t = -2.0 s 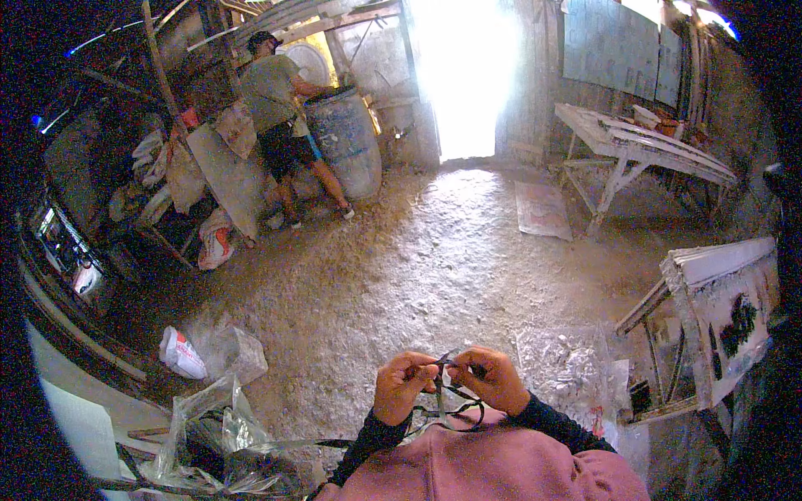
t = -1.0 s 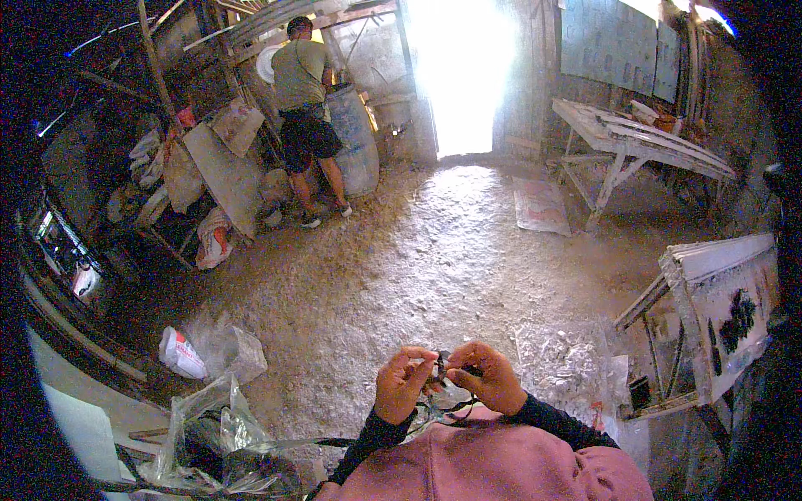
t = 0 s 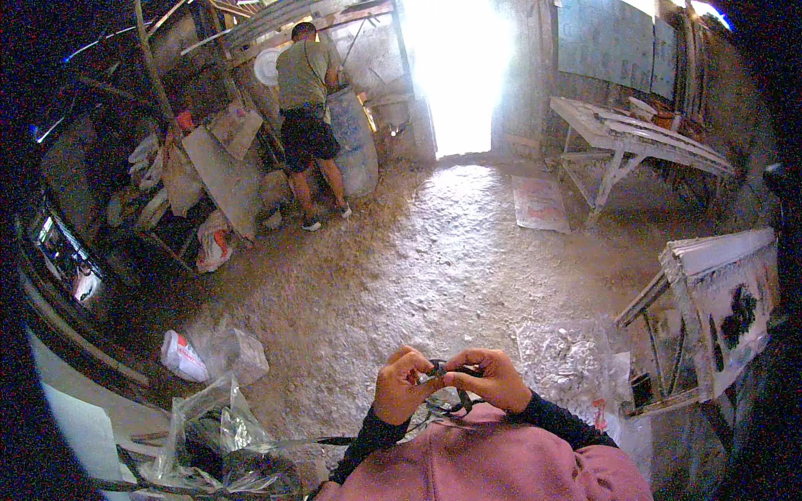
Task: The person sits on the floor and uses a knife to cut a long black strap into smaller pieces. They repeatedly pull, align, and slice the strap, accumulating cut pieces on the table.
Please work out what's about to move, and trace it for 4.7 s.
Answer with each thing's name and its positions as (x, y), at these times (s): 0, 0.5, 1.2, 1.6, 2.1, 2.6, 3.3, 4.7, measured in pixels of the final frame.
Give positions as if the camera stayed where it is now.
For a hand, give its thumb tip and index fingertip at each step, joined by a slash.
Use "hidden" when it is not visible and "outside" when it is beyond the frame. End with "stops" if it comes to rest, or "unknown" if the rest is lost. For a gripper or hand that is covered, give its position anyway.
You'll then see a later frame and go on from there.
long black strap: (439, 371) (434, 378) (444, 382) (448, 388) stops
left hand: (449, 378)/(433, 366) (424, 365)/(437, 371) (440, 392)/(438, 377) (447, 403)/(442, 386) (451, 403)/(442, 392) (453, 396)/(441, 391) (446, 398)/(438, 385) (446, 402)/(443, 392)
right hand: (448, 378)/(447, 374) (446, 380)/(446, 378) (449, 386)/(454, 377) (454, 392)/(455, 383) (453, 395)/(455, 387) (456, 385)/(453, 381) (454, 386)/(456, 380) (460, 399)/(455, 389)

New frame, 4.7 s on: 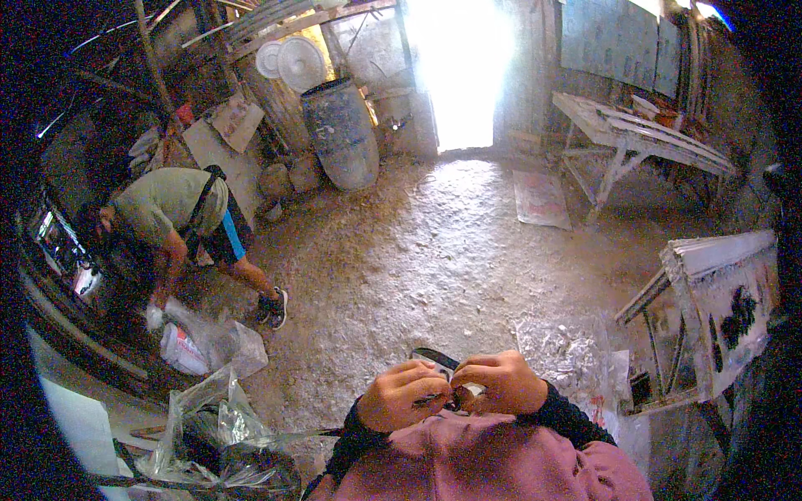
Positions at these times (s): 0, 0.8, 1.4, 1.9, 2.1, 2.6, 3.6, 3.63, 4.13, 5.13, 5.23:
left hand: (447, 396)/(444, 386) (450, 392)/(445, 382) (452, 391)/(447, 379) (445, 394)/(444, 386) (444, 402)/(445, 391) (447, 406)/(451, 393) (438, 403)/(436, 391) (440, 403)/(438, 392) (451, 397)/(448, 379) (451, 385)/(445, 372) (457, 383)/(449, 371)
right hand: (462, 394)/(457, 383) (460, 387)/(460, 381) (458, 386)/(459, 375) (461, 387)/(460, 380) (468, 395)/(462, 387) (473, 402)/(461, 390) (461, 400)/(452, 388) (463, 401)/(453, 389) (462, 381)/(459, 374) (461, 375)/(456, 366) (460, 371)/(458, 364)

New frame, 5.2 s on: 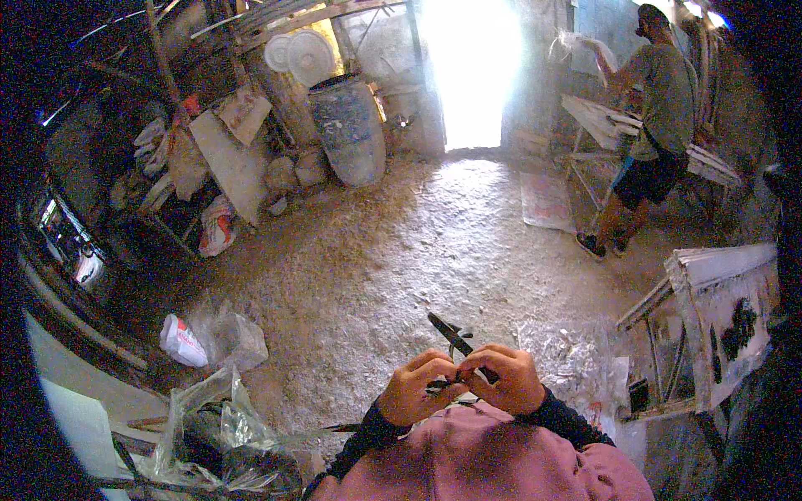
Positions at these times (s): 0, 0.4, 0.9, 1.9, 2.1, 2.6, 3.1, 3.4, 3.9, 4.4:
left hand: (462, 388)/(455, 376) (449, 382)/(447, 371) (462, 382)/(456, 369) (461, 388)/(456, 379) (465, 388)/(461, 380) (452, 382)/(450, 371) (456, 382)/(450, 371) (453, 377)/(446, 368) (442, 369)/(438, 365) (444, 372)/(440, 352)
right hand: (466, 376)/(464, 369) (460, 378)/(457, 362) (466, 368)/(466, 356) (462, 375)/(471, 368) (474, 366)/(481, 365) (468, 380)/(462, 368) (483, 358)/(490, 353) (500, 342)/(501, 343) (462, 383)/(458, 355) (458, 382)/(459, 370)

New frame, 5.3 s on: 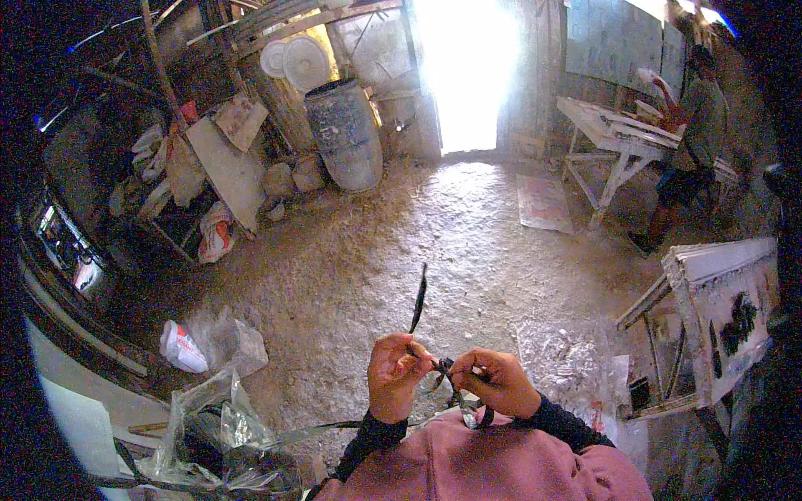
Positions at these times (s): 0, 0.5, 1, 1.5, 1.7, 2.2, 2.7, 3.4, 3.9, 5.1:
long black strap: (445, 366) (442, 368) (449, 371) (446, 362) (450, 360) (444, 361) (450, 383) (449, 378) (446, 371) (455, 366)
left hand: (428, 363)/(406, 336) (424, 363)/(401, 345) (451, 380)/(448, 356) (445, 372)/(436, 353) (443, 371)/(439, 358) (435, 365)/(422, 361) (441, 379)/(426, 365) (447, 381)/(443, 373) (443, 375)/(436, 371) (442, 366)/(440, 360)
right hand: (460, 381)/(453, 374) (456, 384)/(454, 380) (458, 379)/(456, 369) (456, 377)/(456, 370) (457, 373)/(458, 368) (452, 376)/(462, 381) (467, 369)/(478, 385) (468, 369)/(476, 362) (464, 370)/(469, 353) (460, 375)/(475, 361)

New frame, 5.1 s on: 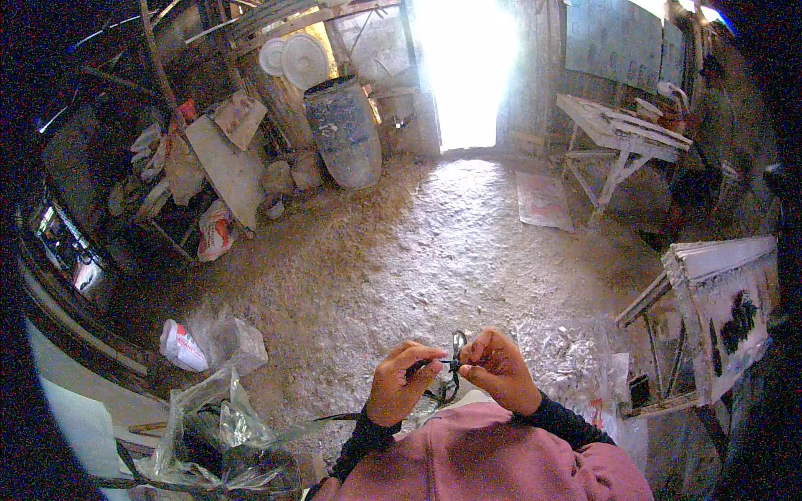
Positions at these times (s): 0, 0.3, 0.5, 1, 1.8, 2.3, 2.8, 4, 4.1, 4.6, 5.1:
long black strap: (455, 364) (454, 368) (454, 368) (450, 372) (448, 375) (454, 371) (458, 377) (457, 388) (456, 387) (454, 380) (449, 377)
left hand: (442, 365)/(440, 358) (451, 377)/(446, 362) (447, 377)/(444, 364) (441, 374)/(440, 364) (443, 383)/(439, 369) (450, 379)/(449, 364) (449, 382)/(447, 376) (459, 394)/(452, 380) (457, 393)/(451, 380) (456, 387)/(447, 376) (449, 388)/(441, 378)
right hand: (460, 373)/(475, 360) (460, 372)/(472, 364) (461, 373)/(476, 361) (458, 376)/(472, 358) (456, 382)/(471, 369) (457, 381)/(468, 364) (460, 382)/(474, 371) (465, 381)/(486, 387) (462, 386)/(480, 386) (456, 386)/(475, 378) (459, 378)/(455, 369)

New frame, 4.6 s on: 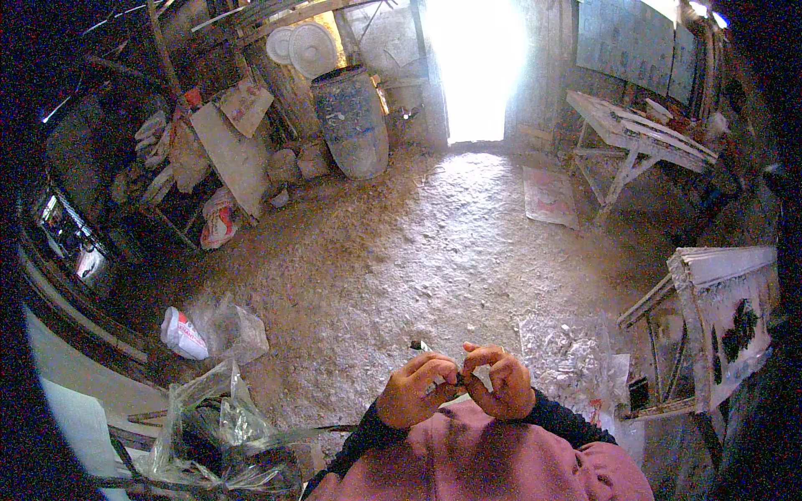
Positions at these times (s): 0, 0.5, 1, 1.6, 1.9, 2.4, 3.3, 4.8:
long black strap: (460, 378) (455, 375) (466, 394) (457, 377) (458, 378) (455, 375) (444, 374) (459, 368)
left hand: (461, 385)/(453, 374) (454, 386)/(447, 376) (463, 401)/(458, 386) (455, 390)/(451, 378) (452, 392)/(452, 380) (451, 385)/(448, 374) (446, 378)/(444, 367) (454, 370)/(449, 359)
right hand: (461, 384)/(482, 377) (465, 377)/(462, 367) (469, 387)/(474, 381) (466, 383)/(472, 379) (466, 386)/(467, 377) (463, 379)/(463, 370) (460, 373)/(457, 368) (468, 364)/(458, 356)

